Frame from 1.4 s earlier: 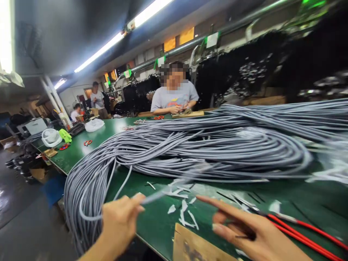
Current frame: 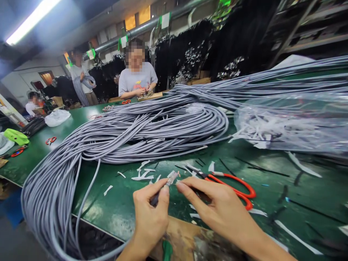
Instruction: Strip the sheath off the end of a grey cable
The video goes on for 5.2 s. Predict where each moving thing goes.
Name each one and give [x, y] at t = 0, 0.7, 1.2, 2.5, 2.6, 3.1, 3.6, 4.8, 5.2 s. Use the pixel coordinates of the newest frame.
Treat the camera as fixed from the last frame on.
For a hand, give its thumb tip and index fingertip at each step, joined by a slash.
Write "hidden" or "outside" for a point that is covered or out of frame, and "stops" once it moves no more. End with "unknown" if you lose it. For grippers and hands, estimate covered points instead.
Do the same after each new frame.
grey cable: [167, 183] [163, 188] [156, 184] [167, 189] [170, 192] [168, 188] [167, 188] [166, 187] [151, 189]
small thin dark blade: [200, 194] [192, 201] [198, 198] [200, 208] [201, 205] [197, 197] [192, 201] [193, 186] [196, 202]
left hand: [166, 185]/[173, 178] [163, 188]/[171, 185] [157, 182]/[162, 177] [165, 191]/[170, 186] [165, 193]/[172, 189] [162, 191]/[169, 186] [165, 189]/[170, 189] [178, 188]/[172, 197] [161, 178]/[159, 187]
right hand: [177, 181]/[176, 193] [178, 187]/[169, 192] [177, 192]/[170, 199] [181, 188]/[176, 193] [185, 190]/[180, 199] [171, 190]/[167, 192] [182, 192]/[171, 192] [167, 182]/[177, 187] [170, 191]/[169, 189]

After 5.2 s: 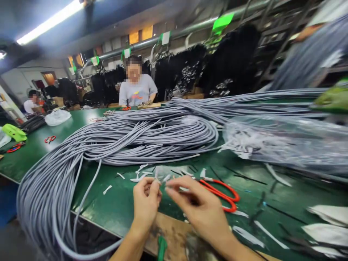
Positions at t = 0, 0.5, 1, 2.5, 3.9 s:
grey cable: [151, 188] [165, 191] [167, 194] [166, 189] [172, 196]
small thin dark blade: [191, 199] [194, 190] [185, 200] [187, 205] [199, 201]
left hand: [161, 178]/[158, 188] [165, 191]/[167, 196] [162, 196]/[169, 199] [166, 193]/[161, 184] [169, 198]/[180, 200]
right hand: [169, 190]/[168, 188] [170, 183]/[171, 177] [174, 183]/[177, 200] [175, 191]/[165, 197] [172, 187]/[194, 208]

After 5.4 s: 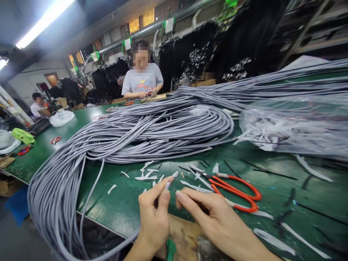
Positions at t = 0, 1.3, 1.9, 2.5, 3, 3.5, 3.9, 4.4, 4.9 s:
grey cable: [167, 186] [171, 197] [170, 199] [170, 200] [167, 198] [170, 201] [174, 207] [188, 203] [179, 197]
small thin dark blade: [201, 207] hidden [201, 203] [185, 225] [193, 221] [187, 216] [190, 196] [226, 191] [221, 195]
left hand: [167, 188]/[175, 179] [171, 191]/[181, 220] [169, 196]/[167, 215] [171, 194]/[163, 214] [166, 190]/[158, 210] [168, 197]/[161, 216] [169, 204]/[173, 208] [183, 197]/[185, 221] [174, 196]/[180, 212]
right hand: [176, 192]/[188, 215] [194, 201]/[174, 190] [186, 189]/[177, 195] [192, 204]/[175, 202] [188, 199]/[175, 198] [187, 198]/[179, 207] [171, 197]/[183, 202] [199, 196]/[195, 203] [190, 194]/[189, 202]

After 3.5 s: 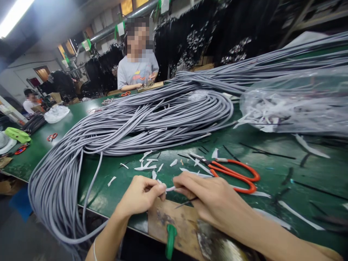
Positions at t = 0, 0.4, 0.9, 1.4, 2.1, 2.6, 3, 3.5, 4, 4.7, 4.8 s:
grey cable: [169, 189] [174, 194] [187, 190] [178, 185] [177, 186] [177, 186] [180, 188] [184, 192] [176, 187] [173, 181] [173, 180]
small thin dark blade: [186, 202] [189, 183] [227, 175] [222, 179] [207, 186] [209, 189] [211, 190] [209, 191] [207, 191] [210, 196] [210, 195]
left hand: [167, 186]/[161, 204] [168, 192]/[173, 195] [182, 184]/[185, 208] [173, 184]/[180, 199] [174, 183]/[174, 205] [175, 184]/[176, 203] [178, 186]/[170, 207] [183, 188]/[178, 210] [178, 185]/[177, 205] [177, 183]/[180, 202] [175, 182]/[179, 193]
right hand: [186, 185]/[178, 194] [170, 185]/[182, 189] [199, 183]/[195, 189] [190, 181]/[189, 189] [173, 183]/[172, 184] [174, 187]/[181, 191] [177, 182]/[177, 187] [182, 171]/[179, 176] [174, 181]/[177, 190] [178, 180]/[173, 190] [180, 178]/[173, 190]

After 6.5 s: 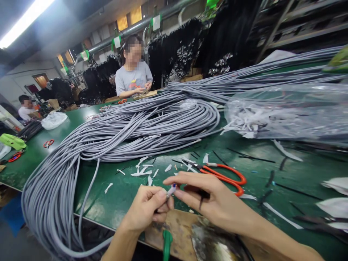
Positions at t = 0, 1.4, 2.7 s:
grey cable: [171, 191] [169, 191] [174, 200]
small thin dark blade: [201, 201] [186, 209] [198, 179]
left hand: [172, 190]/[169, 209] [161, 190]/[170, 194] [173, 197]/[179, 216]
right hand: [172, 186]/[162, 188] [180, 194]/[188, 208] [175, 177]/[172, 180]

